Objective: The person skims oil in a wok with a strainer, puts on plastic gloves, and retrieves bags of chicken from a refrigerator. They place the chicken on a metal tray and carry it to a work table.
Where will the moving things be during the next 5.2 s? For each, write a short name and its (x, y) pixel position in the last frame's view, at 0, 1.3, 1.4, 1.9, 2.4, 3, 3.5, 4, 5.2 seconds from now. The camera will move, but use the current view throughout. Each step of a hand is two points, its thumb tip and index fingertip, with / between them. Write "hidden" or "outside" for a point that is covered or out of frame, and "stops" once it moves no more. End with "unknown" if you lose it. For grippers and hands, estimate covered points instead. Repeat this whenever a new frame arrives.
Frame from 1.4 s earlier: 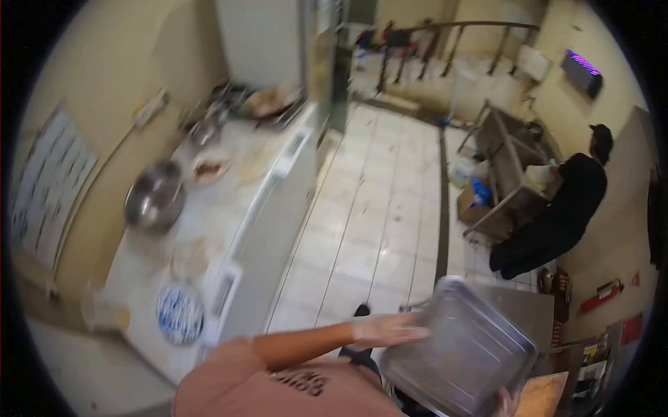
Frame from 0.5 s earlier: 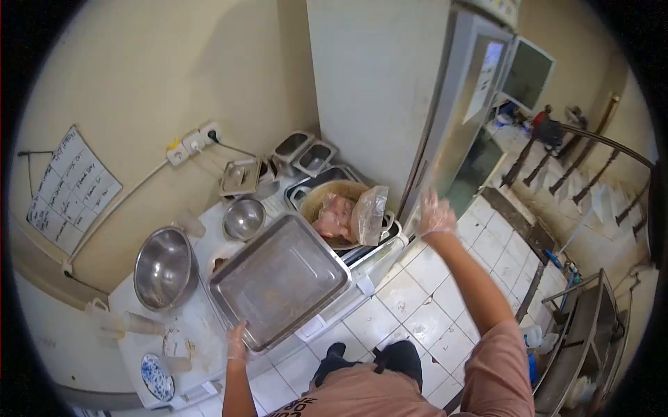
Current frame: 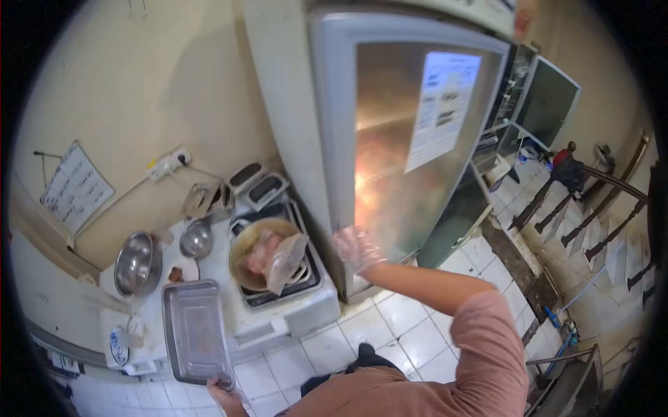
rectangular metal tray: (196, 334) (359, 341) (355, 326) (367, 307) (369, 327) (374, 317) (370, 330) (364, 326) (357, 321)
glass refrigerator door: (402, 167) (524, 127) stops
left hand: (212, 379)/(213, 374) (347, 389)/(343, 384) (352, 379)/(349, 374) (382, 359)/(377, 354) (391, 372)/(382, 367) (391, 364)/(378, 364) (392, 377)/(387, 376) (384, 373)/(382, 369) (373, 367)/(374, 364)
right hand: (349, 248)/(344, 239) (457, 216)/(458, 213) (463, 180)/(464, 177) (396, 155)/(395, 130) (439, 145)/(439, 133) (441, 84)/(434, 79) (379, 47)/(374, 42) (400, 39)/(394, 35) (396, 95)/(373, 80)

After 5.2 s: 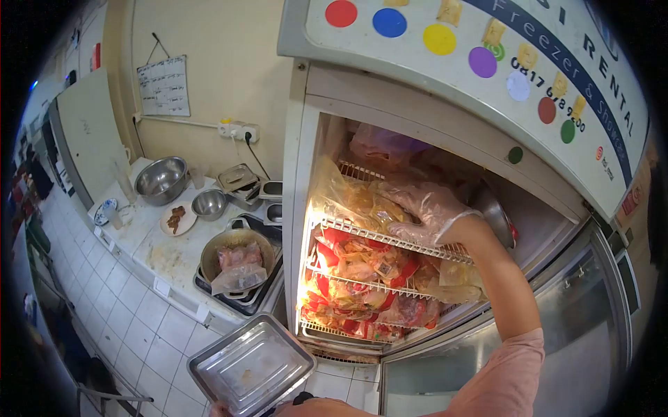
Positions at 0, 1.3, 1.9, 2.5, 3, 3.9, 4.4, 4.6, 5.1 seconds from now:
rectangular metal tray: (250, 366) (253, 384) (273, 383) (260, 381) (275, 388) (215, 378) (155, 346) (145, 315) (154, 267)
yellowish plastic bag of food: (460, 278) (498, 298) (497, 293) (483, 234) (405, 173) stops
clear plastic bag of chicken: (430, 278) (430, 278) (430, 278) (430, 278) (430, 278) (443, 267) (447, 271) (453, 277) (453, 277)
left hand: (223, 401)/(230, 401) outside/(230, 413) (236, 414)/(241, 411) (233, 415)/(237, 414) outside outside (154, 391)/(154, 389) (142, 352)/(144, 351) (141, 295)/(142, 297)
right hand: (400, 226)/(391, 191) (507, 309)/(505, 301) (486, 310)/(489, 307) (515, 251)/(506, 243) (441, 288)/(435, 264) (461, 281)/(459, 273) (445, 290)/(461, 275) (381, 270)/(399, 243) (421, 221)/(427, 222)

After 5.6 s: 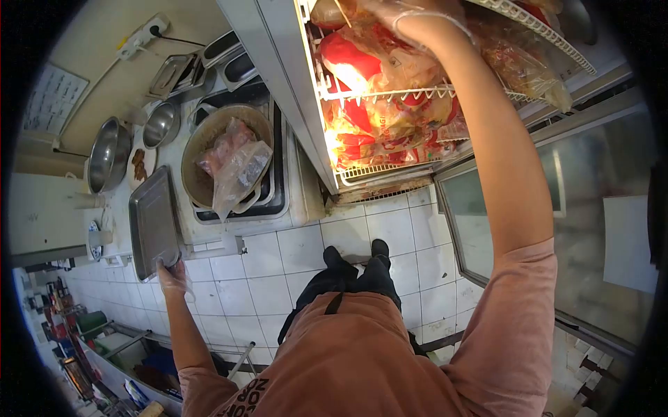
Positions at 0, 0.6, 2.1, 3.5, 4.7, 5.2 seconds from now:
red-printed bag of raw chicken: (378, 63) (378, 63) (393, 53) (178, 270) (160, 192) (160, 192)
clear plastic bag of chicken: (517, 63) (517, 63) (517, 63) hidden (509, 62) (499, 73)
left hand: (159, 258)/(166, 252) (181, 247)/(193, 247) (173, 265)/(190, 255) (177, 309)/(175, 296) (553, 123)/(565, 85) (537, 108)/(539, 75)
right hand: outside (349, 3)/outside (441, 64)/(448, 31) (168, 281)/(155, 280) (548, 88)/(548, 87) (555, 77)/(552, 68)

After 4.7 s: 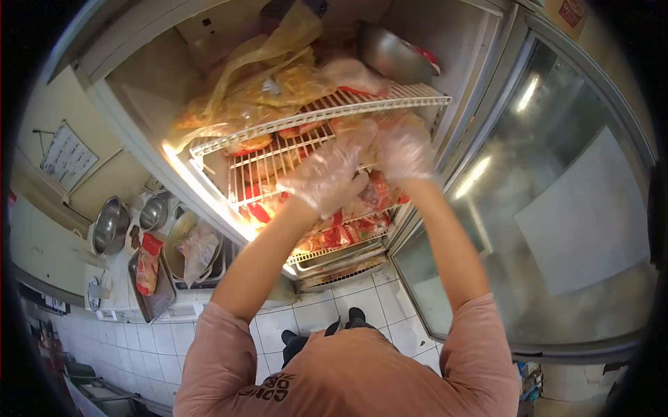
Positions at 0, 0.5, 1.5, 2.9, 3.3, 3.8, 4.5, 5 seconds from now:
clear plastic bag of chicken: (374, 138) (388, 142) (389, 140) (369, 142) (369, 140) (386, 136) (380, 144) (402, 138)
left hand: (367, 180)/(370, 142) (374, 171)/(378, 141) (373, 158)/(380, 143) (364, 191)/(373, 176) (344, 189)/(348, 177) (403, 165)/(383, 158) (406, 148)/(399, 148) (403, 169)/(406, 155)
right hand: (389, 147)/(393, 146) (398, 133)/(398, 126) (403, 167)/(398, 144) (403, 179)/(402, 169) (399, 181)/(403, 175) (409, 178)/(408, 161) (404, 177)/(407, 154) (387, 165)/(392, 133)

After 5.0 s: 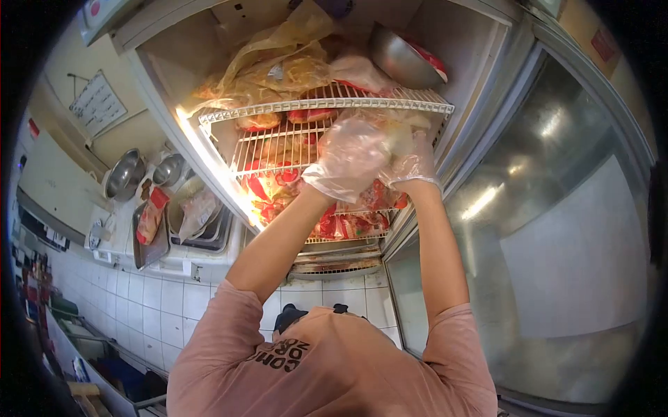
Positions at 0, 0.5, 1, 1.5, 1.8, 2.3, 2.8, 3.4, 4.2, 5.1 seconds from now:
clear plastic bag of chicken: (388, 136) (376, 148) (363, 139) (359, 167) (338, 185) (336, 187) (341, 173) (334, 166) (307, 156) (286, 185)
bag of yellow marinated chicken: hidden hidden hidden hidden hidden hidden (339, 156) (287, 155) (285, 183) (198, 211)
left hand: (383, 165)/(388, 153) (372, 155)/(372, 137) (339, 169)/(341, 157) (346, 160)/(354, 140) (351, 147)/(348, 137) (335, 155)/(336, 145) (330, 138)/(326, 131) (271, 122)/(278, 124) (272, 159)/(272, 145) (184, 150)/(176, 141)
right hand: (377, 162)/(388, 132) (375, 171)/(379, 148) (339, 173)/(348, 144) (359, 160)/(351, 137) (356, 158)/(363, 119) (347, 177)/(349, 148) (324, 193)/(331, 155) (295, 216)/(298, 197) (299, 167)/(316, 142) (309, 160)/(325, 131)

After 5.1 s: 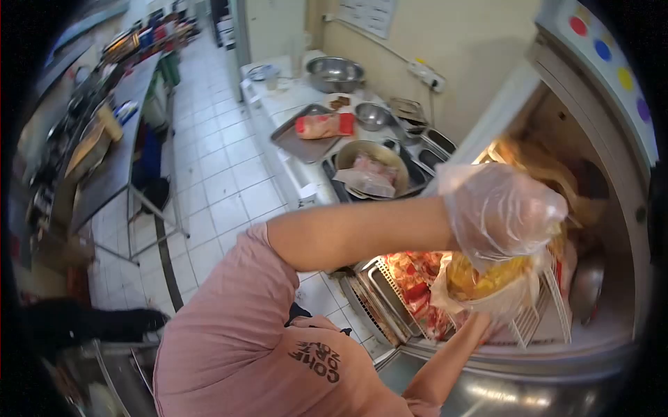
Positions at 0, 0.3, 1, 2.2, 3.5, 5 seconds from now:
clear plastic bag of chicken: (491, 290) (423, 246) (285, 148) (335, 125) (363, 101) (380, 163)
bag of yellow marinated chicken: (485, 271) (404, 213) (265, 104) (284, 97) (304, 101) (293, 112)
left hand: (533, 240)/(534, 223) (425, 196)/(446, 188) (270, 82)/(278, 74) (289, 72)/(296, 79) (292, 91)/(297, 95) (307, 99)/(299, 102)
right hand: (494, 274)/(519, 271) (403, 248)/(433, 233) (292, 166)/(299, 158) (329, 113)/(325, 108) (385, 92)/(386, 91) (404, 149)/(409, 158)

